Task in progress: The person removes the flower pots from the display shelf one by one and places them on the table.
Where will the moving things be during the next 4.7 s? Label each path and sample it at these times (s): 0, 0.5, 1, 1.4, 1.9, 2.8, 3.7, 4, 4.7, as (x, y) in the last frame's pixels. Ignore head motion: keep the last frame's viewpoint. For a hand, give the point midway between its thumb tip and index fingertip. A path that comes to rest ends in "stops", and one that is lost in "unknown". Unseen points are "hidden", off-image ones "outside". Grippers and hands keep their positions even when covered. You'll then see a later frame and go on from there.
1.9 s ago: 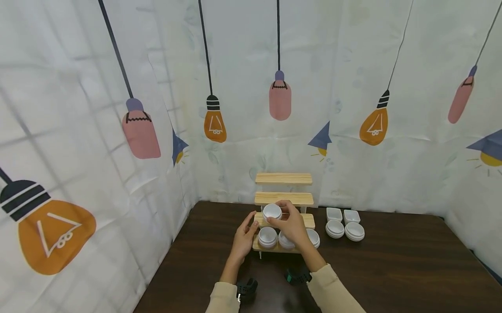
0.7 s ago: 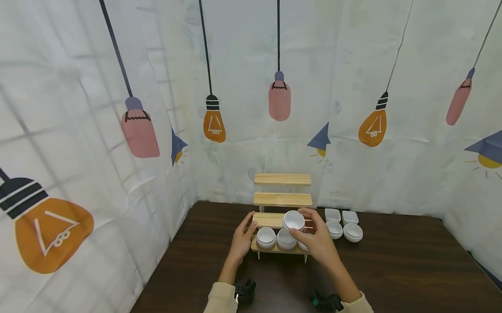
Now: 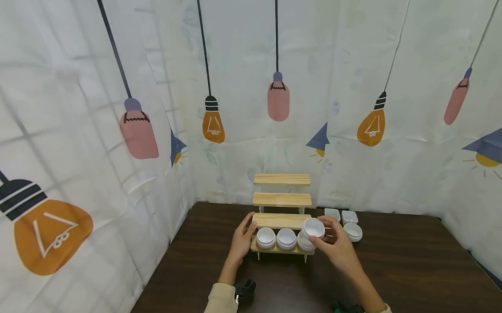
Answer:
round white flower pot: (313, 230) (319, 228) (324, 227) (326, 228) (331, 228) (334, 233) (335, 244) (335, 246) (336, 248)
right hand: (307, 230) (314, 229) (318, 228) (321, 228) (326, 228) (329, 234) (329, 246) (330, 248) (330, 251)

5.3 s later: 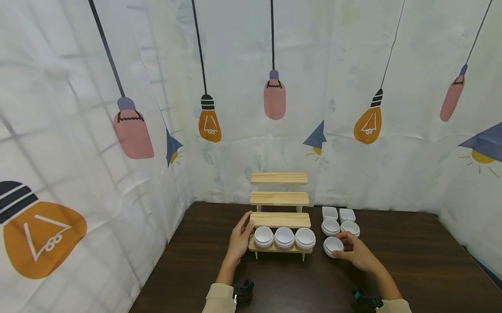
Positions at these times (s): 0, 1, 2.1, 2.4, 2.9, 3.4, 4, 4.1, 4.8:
right hand: (329, 249) (329, 249) (329, 249) (330, 248) (330, 234) (312, 237) (302, 237) (300, 237) (298, 240)

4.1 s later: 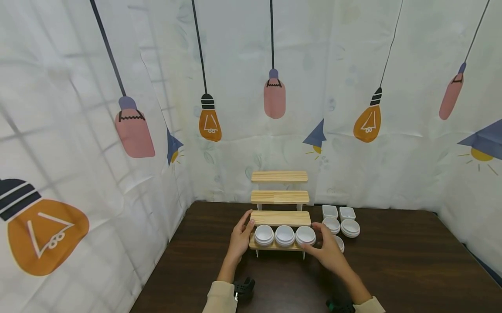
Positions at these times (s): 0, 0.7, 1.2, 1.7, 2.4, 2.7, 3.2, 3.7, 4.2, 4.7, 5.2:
round white flower pot: (305, 237) (305, 236) (307, 236) (318, 232) (345, 233) (355, 239) (361, 244) (360, 246) stops
right hand: (301, 236) (299, 238) (299, 237) (310, 231) (338, 232) (347, 239) (354, 245) (353, 246) stops

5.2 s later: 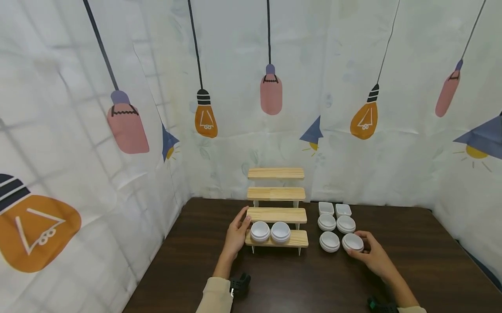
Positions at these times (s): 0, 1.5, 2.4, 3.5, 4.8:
right hand: (345, 243) (339, 229) (287, 233) (272, 234) (272, 235)

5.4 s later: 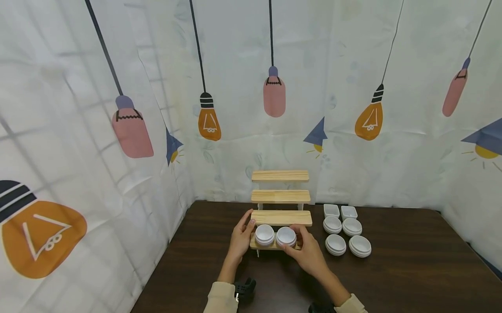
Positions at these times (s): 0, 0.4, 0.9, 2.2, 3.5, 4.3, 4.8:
round white flower pot: (285, 237) (287, 239) (289, 242) (303, 235) (324, 247) (331, 253) (333, 256)
right hand: (278, 240) (279, 242) (281, 244) (296, 238) (317, 249) (326, 255) (327, 259)

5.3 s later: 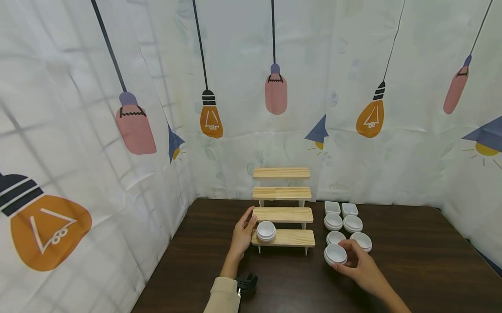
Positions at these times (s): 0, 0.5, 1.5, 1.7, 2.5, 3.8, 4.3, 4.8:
right hand: (329, 258) (331, 261) (334, 262) (335, 261) (335, 259) (294, 235) (277, 233) (267, 231)

